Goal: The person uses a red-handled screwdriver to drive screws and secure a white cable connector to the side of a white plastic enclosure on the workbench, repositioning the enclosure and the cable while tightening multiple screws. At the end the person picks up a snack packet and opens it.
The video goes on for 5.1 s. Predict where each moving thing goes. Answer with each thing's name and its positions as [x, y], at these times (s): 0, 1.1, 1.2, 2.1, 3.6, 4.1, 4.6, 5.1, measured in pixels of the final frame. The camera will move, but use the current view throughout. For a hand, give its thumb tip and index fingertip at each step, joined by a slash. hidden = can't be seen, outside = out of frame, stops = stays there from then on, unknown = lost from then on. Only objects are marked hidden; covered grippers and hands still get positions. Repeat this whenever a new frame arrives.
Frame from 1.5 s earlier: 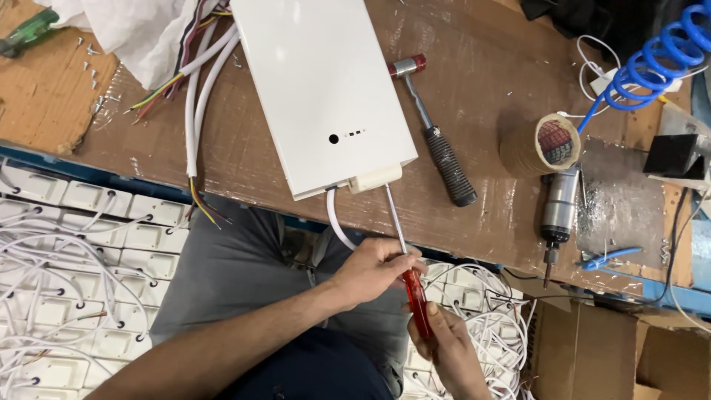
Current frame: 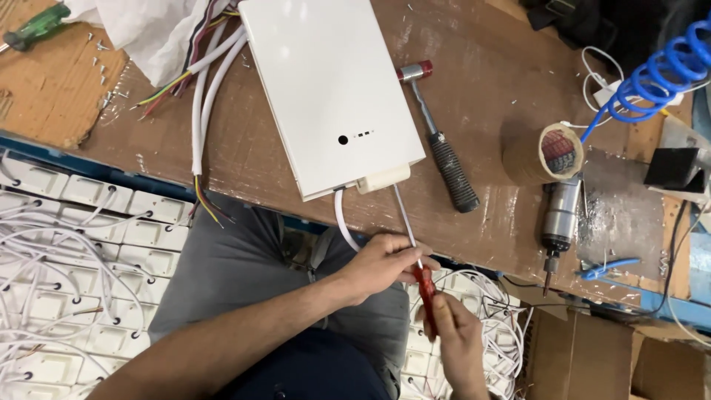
red-handled screwdriver: [421, 269] [410, 287] [410, 287] [404, 277] [416, 284] stops
left hand: [422, 254]/[433, 256] [406, 237]/[415, 248] [404, 235]/[416, 246] [403, 252]/[403, 261] [369, 201]/[369, 185] stops
right hand: [439, 301]/[422, 296] [418, 320]/[404, 322] [420, 318]/[404, 321] [420, 310]/[405, 293] [434, 303]/[409, 306] [421, 302]/[417, 301] [414, 308]/[428, 298] [413, 306]/[429, 293]

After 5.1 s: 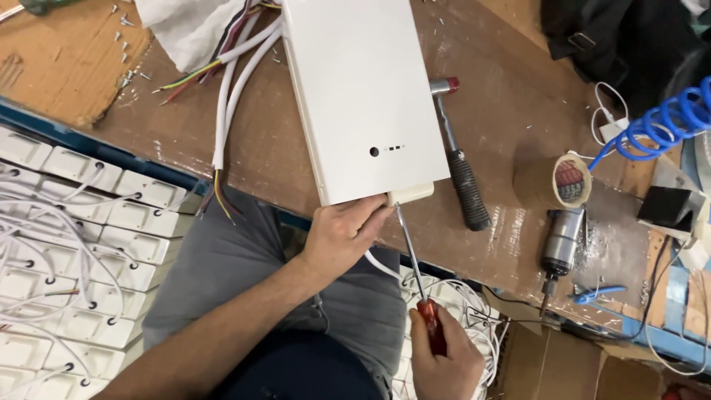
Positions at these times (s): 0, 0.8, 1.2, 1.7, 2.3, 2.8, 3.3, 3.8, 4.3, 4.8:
red-handled screwdriver: [422, 296] [418, 298] [415, 299] [417, 300] [419, 298] [417, 296] [413, 296] [421, 300] [423, 302] [406, 310]
white plastic enclosure: [364, 98] [366, 97] [367, 100] [368, 99] [364, 96] [365, 95] [369, 93] [364, 92] [370, 115] [370, 115]
white cable connector: [410, 193] [412, 191] [412, 196] [415, 195] [413, 192] [413, 192] [415, 194] [411, 192] [408, 190] [404, 212]
left hand: [385, 214]/[388, 198] [383, 212]/[386, 196] [386, 214]/[389, 196] [386, 215]/[389, 197] [385, 213]/[387, 196] [385, 211]/[388, 196] [387, 211]/[389, 199] [385, 210]/[386, 200] [379, 219]/[377, 190] [370, 228]/[379, 224]
right hand: [415, 319]/[431, 307] [449, 312]/[399, 320] [433, 319]/[411, 320] [437, 317]/[417, 329] [447, 308]/[406, 313] [441, 307]/[407, 310] [429, 309]/[400, 311] [429, 321]/[412, 318] [430, 323]/[414, 320] [415, 334]/[403, 329]

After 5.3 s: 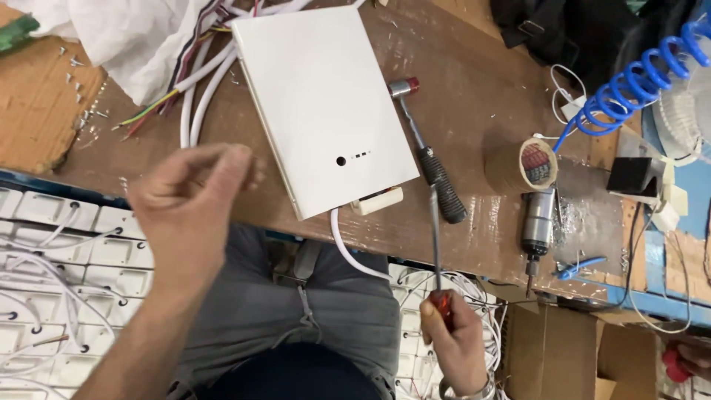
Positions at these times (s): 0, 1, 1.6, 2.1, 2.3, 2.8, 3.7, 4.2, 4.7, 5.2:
red-handled screwdriver: [438, 280] [467, 228] stops
bunch of small screws: hidden hidden hidden hidden hidden [543, 139] [453, 120] stops
left hand: [240, 161]/[236, 150] [209, 218]/[198, 195] [184, 229]/[179, 211] [181, 227]/[177, 212] [186, 223]/[183, 210] [173, 227]/[169, 211] [186, 230]/[185, 218] [227, 251]/[228, 236] [354, 249]/[365, 249] [351, 251]/[358, 249]
right hand: [422, 306]/[423, 313] [541, 186]/[535, 168] [524, 180]/[516, 180] [530, 187]/[522, 183] [531, 183]/[529, 184] [533, 146]/[538, 137] [476, 139]/[471, 129] [460, 133]/[462, 128] [366, 262]/[371, 253] [431, 197]/[446, 175]

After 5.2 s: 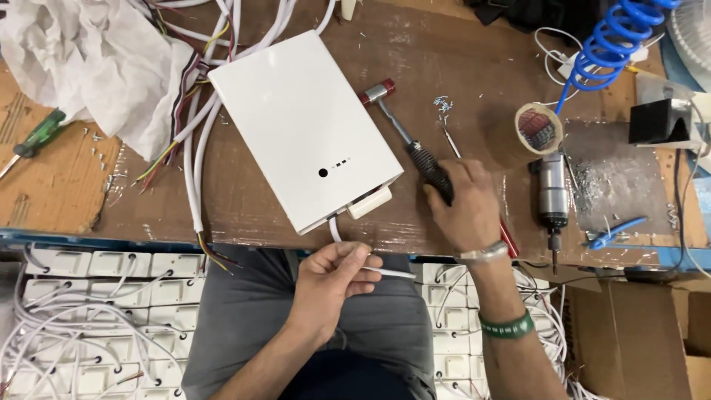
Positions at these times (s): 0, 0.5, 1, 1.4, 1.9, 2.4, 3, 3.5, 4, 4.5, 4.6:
red-handled screwdriver: [502, 231] [475, 197] [439, 229] [401, 234] [403, 227] [397, 199] [395, 147] [424, 197] [436, 279] [456, 284] [457, 282]
left hand: [360, 253]/[369, 251] [370, 261]/[375, 254] [358, 250]/[363, 236] [365, 276]/[373, 274] [366, 266]/[369, 249] [351, 229]/[362, 224] [341, 181]/[346, 179] [339, 203]/[346, 192] [355, 218]/[363, 210] [363, 219]/[371, 213] [364, 218]/[371, 213]
right hand: [432, 188]/[442, 163] [479, 219]/[490, 204] [443, 256]/[432, 255] [381, 275]/[389, 266] [380, 267]/[394, 258] [372, 229]/[383, 227] [376, 177]/[387, 174] [404, 220]/[412, 219] [452, 308]/[454, 270] [473, 314]/[477, 281] [473, 312]/[477, 280]

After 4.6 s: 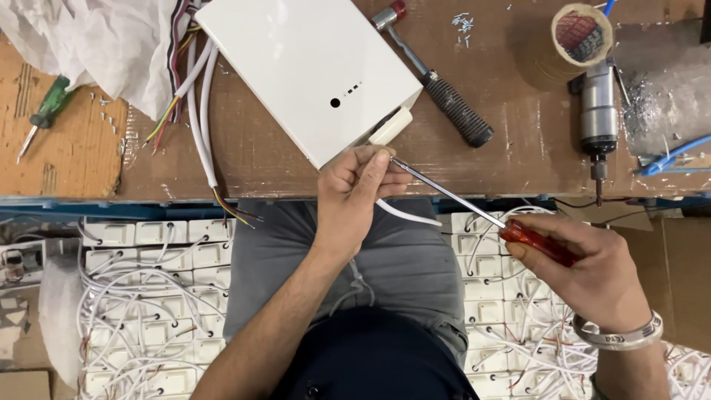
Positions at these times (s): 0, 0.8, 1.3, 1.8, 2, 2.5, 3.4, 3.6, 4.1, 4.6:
red-handled screwdriver: [494, 221] [496, 222] [480, 233] [467, 229] [466, 226] [459, 223] [451, 212] [450, 213] [453, 206] [450, 212]
left hand: [384, 159]/[393, 154] [386, 160]/[396, 158] [382, 168]/[389, 165] [390, 177]/[393, 159] [381, 177]/[373, 154] [384, 176]/[376, 145] [386, 169]/[383, 149] [413, 173]/[423, 164] [420, 174]/[420, 181] [423, 179]/[430, 174]
right hand: [515, 254]/[519, 220] [514, 252]/[516, 222] [499, 259]/[498, 232] [478, 253]/[475, 235] [477, 252]/[474, 233] [466, 247]/[462, 232] [462, 229]/[458, 212] [465, 229]/[459, 220] [476, 249]/[493, 223] [484, 229]/[458, 245]

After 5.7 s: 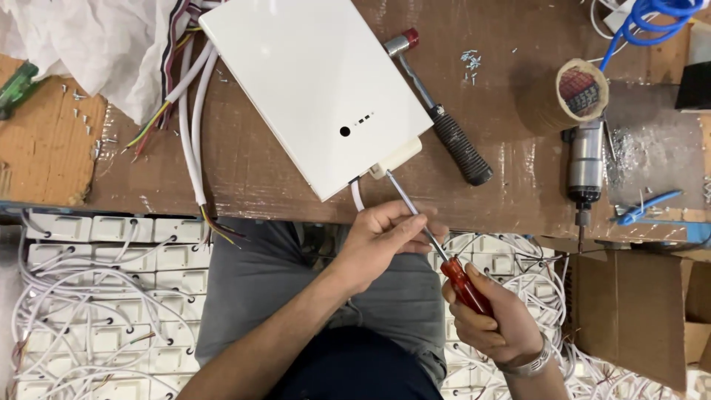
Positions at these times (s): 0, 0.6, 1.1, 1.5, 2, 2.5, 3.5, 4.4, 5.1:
red-handled screwdriver: [443, 254] [445, 251] [454, 260] [465, 261] [459, 254] [453, 251] [457, 242] [456, 235] [423, 267]
white plastic enclosure: [317, 87] [317, 87] [317, 87] [317, 87] [317, 87] [317, 87] [317, 87] [316, 88] [306, 108]
left hand: [423, 220]/[434, 215] [419, 219]/[432, 210] [420, 214]/[431, 207] [434, 215]/[443, 199] [428, 211]/[433, 197] [425, 214]/[428, 198] [448, 228]/[449, 216] [360, 8]/outside [350, 34]/outside
right hand: [477, 264]/[447, 296] [477, 262]/[447, 278] [462, 293]/[480, 270] [469, 294]/[479, 279] [464, 283]/[467, 272] [466, 269]/[453, 280] [479, 248]/[462, 276] [454, 260]/[482, 252] [444, 275]/[425, 290]

